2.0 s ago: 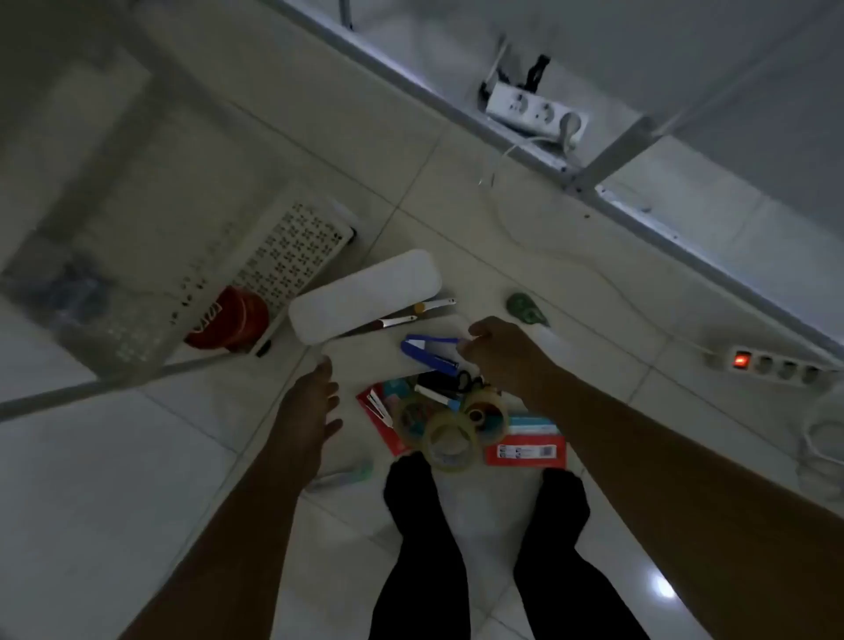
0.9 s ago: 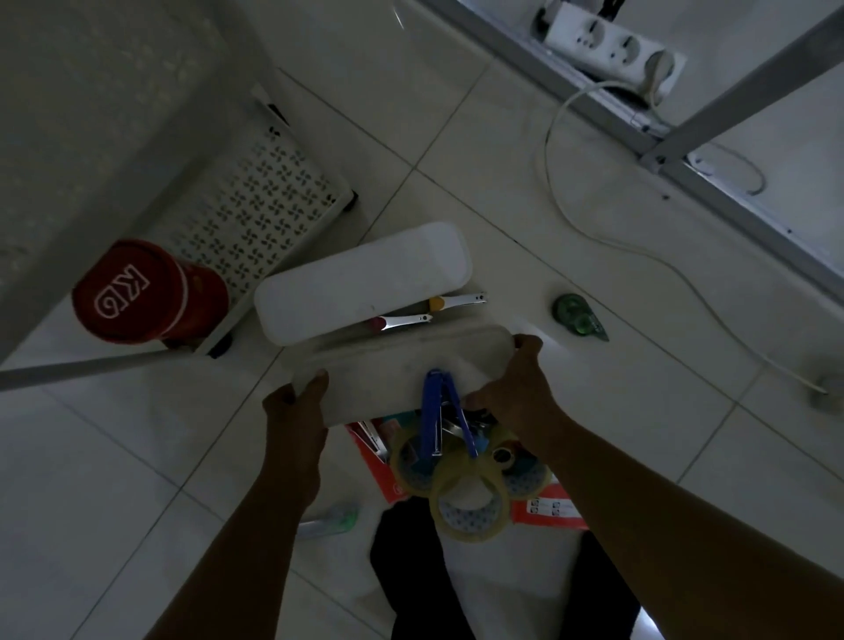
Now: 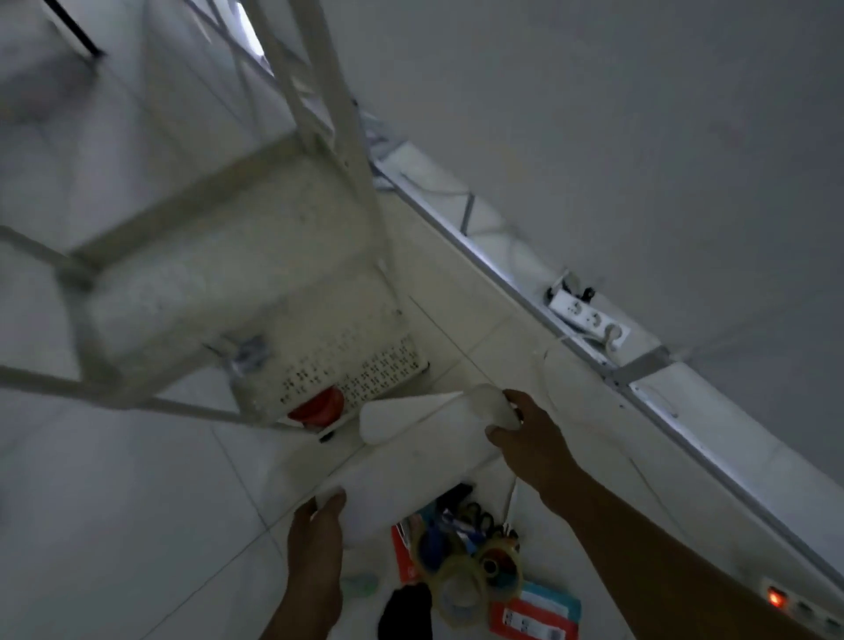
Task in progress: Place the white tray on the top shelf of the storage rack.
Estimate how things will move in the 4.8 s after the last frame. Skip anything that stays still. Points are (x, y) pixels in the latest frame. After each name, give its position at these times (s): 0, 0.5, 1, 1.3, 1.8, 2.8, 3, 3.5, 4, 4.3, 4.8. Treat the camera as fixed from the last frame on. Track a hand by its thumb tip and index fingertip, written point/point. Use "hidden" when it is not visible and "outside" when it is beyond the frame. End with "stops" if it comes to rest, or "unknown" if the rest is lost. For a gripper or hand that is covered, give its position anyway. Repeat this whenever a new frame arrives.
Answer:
long white lidded tray: (415, 459) (303, 439) hidden hidden outside outside stops
long white lidded tray: (396, 414) (396, 414) (396, 414) (396, 414) (396, 414) (396, 414) (396, 414) (396, 414) (396, 414) (427, 414) (427, 429)
left hand: (342, 485)/(332, 483) (135, 505)/(150, 533) unknown
right hand: (489, 423)/(498, 387) (450, 304)/(464, 238) unknown

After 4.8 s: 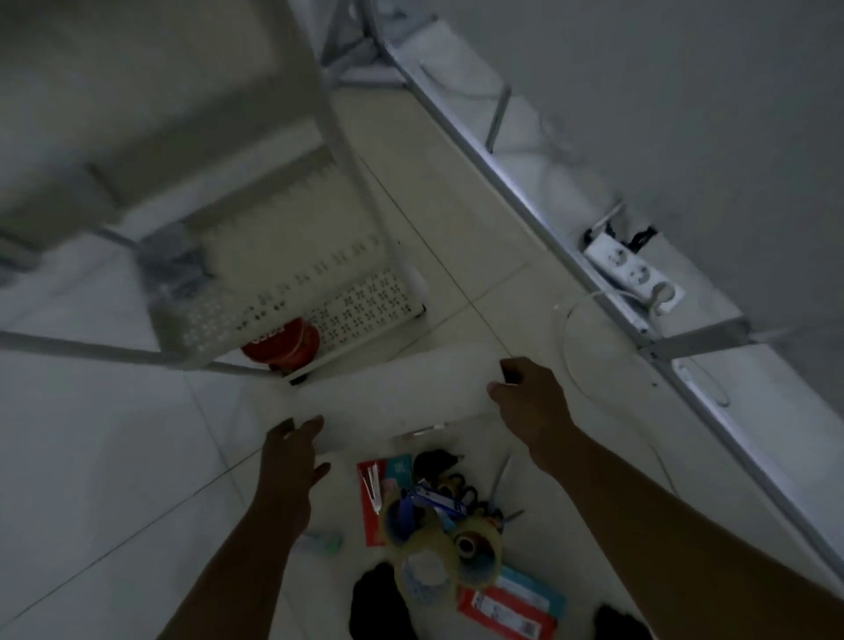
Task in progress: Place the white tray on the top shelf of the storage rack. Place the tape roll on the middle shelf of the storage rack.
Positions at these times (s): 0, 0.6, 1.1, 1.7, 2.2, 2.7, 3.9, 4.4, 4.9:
large clear tape roll: (427, 567) (427, 567) (427, 567) (427, 567) (427, 567) (428, 566) (415, 480) (349, 398) (245, 288)
large clear tape roll: (407, 520) (407, 520) (407, 520) (407, 520) (407, 520) (407, 520) hidden (322, 407) hidden
large clear tape roll: (473, 550) (473, 550) (473, 550) (473, 550) (473, 550) (473, 553) (454, 475) (395, 368) (340, 271)
large blue stapler: (406, 515) (406, 515) (406, 515) (406, 515) (406, 515) (406, 515) hidden (330, 450) (249, 352)

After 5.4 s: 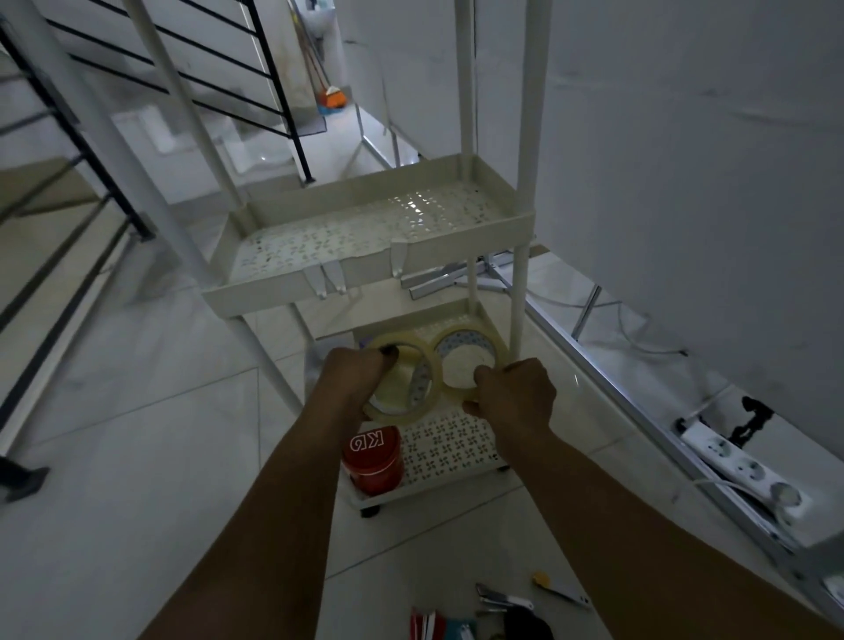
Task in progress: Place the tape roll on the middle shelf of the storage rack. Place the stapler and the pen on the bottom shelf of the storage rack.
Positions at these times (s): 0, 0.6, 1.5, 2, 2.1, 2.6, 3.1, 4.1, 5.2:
large clear tape roll: (400, 377) (421, 336) (427, 352) (424, 366) (423, 366) (398, 370) (387, 361) (412, 345) (412, 345)
large clear tape roll: hidden (408, 298) (420, 318) (419, 316) (419, 316) (394, 340) stops
large clear tape roll: (467, 359) (460, 328) (463, 319) stops
large blue stapler: (402, 388) (394, 378) (384, 353) (378, 340) (381, 347) (356, 334) (336, 314) (421, 413) (463, 637)
left hand: (399, 345)/(382, 359) (408, 309)/(398, 307) (422, 367)/(399, 319) (383, 369)/(372, 356) (380, 369)/(364, 357) (349, 339)/(340, 342) (331, 312)/(333, 311) (408, 444)/(386, 420) outside/(433, 632)
right hand: (469, 365)/(485, 370) (448, 342)/(471, 344) (424, 364)/(435, 309) (431, 347)/(418, 306) (430, 348)/(418, 316) (406, 356)/(399, 332) (397, 345)/(397, 346) (411, 402)/(429, 401) (487, 639)/(487, 596)

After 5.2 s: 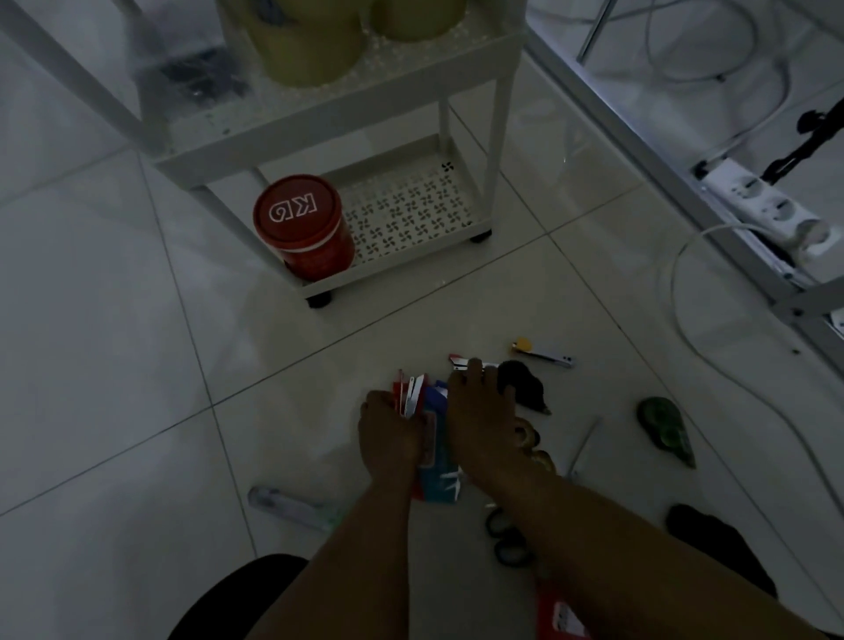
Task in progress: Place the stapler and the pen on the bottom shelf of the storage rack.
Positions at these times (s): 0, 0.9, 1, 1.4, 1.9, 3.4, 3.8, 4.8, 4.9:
large blue stapler: (437, 406) (445, 363) (447, 349) (460, 306) (434, 203) (415, 208) stops
small pink and silver stapler: (410, 395) (428, 367) (422, 350) (416, 292) (391, 194) (381, 173) stops
small red and silver stapler: (468, 363) (464, 334) (469, 322) (439, 285) hidden (451, 200) stops
small light blue stapler: hidden hidden hidden (440, 336) (416, 241) (393, 228) stops
bunch of small tape rolls: (530, 446) (530, 446) (530, 446) (530, 446) (530, 446) (510, 431) (514, 439) outside outside
left hand: (424, 412)/(404, 406) (439, 381)/(434, 388) (437, 376)/(439, 379) (426, 309)/(430, 304) (395, 214)/(409, 215) (495, 412)/(482, 381) (513, 438)/(495, 404) (403, 10)/(403, 15) (397, 16)/(398, 8)
right hand: (462, 405)/(462, 368) (455, 386)/(465, 347) (448, 374)/(465, 341) (435, 309)/(436, 305) (398, 190)/(412, 201) (511, 435)/(515, 404) (502, 469)/(518, 443) outside outside

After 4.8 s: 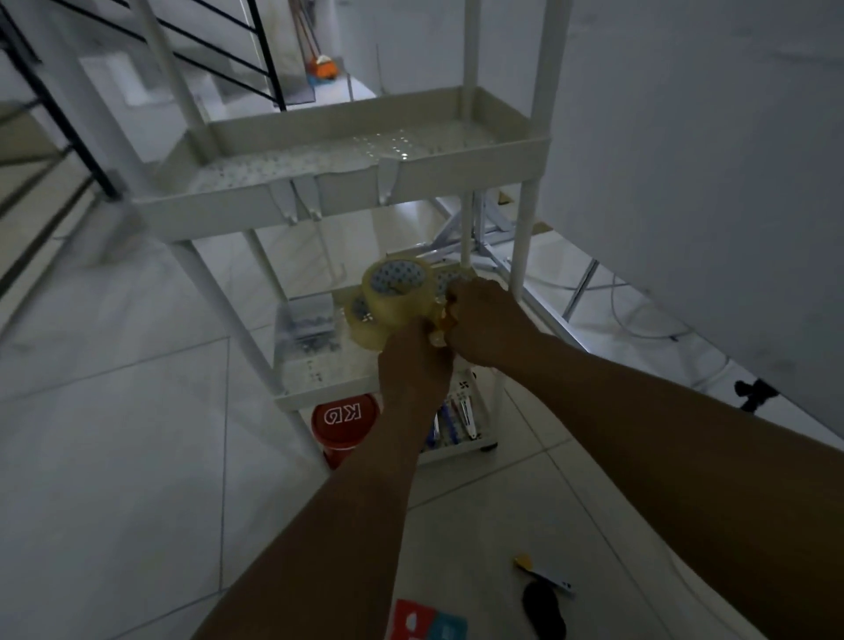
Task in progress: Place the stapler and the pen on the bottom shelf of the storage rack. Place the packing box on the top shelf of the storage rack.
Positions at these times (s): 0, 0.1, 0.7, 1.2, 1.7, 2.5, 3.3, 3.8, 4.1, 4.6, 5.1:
bunch of small tape rolls: (442, 327) (439, 326) (428, 343) stops
red and teal packet: (429, 623) (429, 623) (429, 623) (429, 623) (429, 623) (429, 623) outside outside outside outside outside
clear and green cutter: outside outside outside outside outside outside outside outside outside outside (320, 639)
left hand: (442, 337)/(442, 335) (438, 337)/(439, 330) (442, 357)/(422, 318) (433, 375)/(422, 333) (417, 362)/(421, 346) outside/(414, 600) outside/(375, 622) outside (414, 630)/outside outside outside
right hand: (441, 326)/(449, 310) (439, 322)/(448, 309) (433, 338)/(439, 311) (429, 332)/(441, 328) (440, 327)/(449, 320) (560, 589)/(552, 555) outside outside outside/(493, 636) outside outside

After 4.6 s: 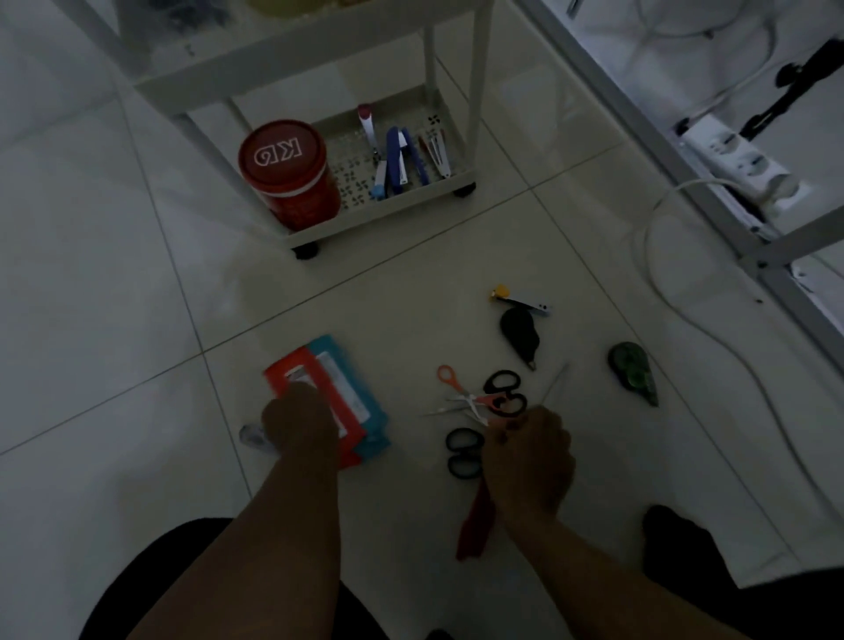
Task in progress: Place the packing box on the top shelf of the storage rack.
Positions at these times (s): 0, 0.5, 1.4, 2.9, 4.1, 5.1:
red and teal packet: (367, 438) (388, 453) (371, 448) (360, 358) hidden hidden
red and teal barcode packet: (323, 396) (364, 397) (340, 388) (313, 256) hidden hidden
clear and green cutter: (256, 437) (309, 375) (396, 344) (401, 288) hidden hidden
red box cutter: (477, 520) (480, 495) (401, 313) (374, 128) hidden hidden
left hand: (305, 378)/(307, 395) (325, 390)/(332, 394) (346, 382)/(343, 394) (316, 282)/(330, 276) unknown
right hand: (503, 420)/(523, 422) (491, 452)/(497, 434) (405, 367)/(421, 344) (386, 286)/(388, 264) unknown

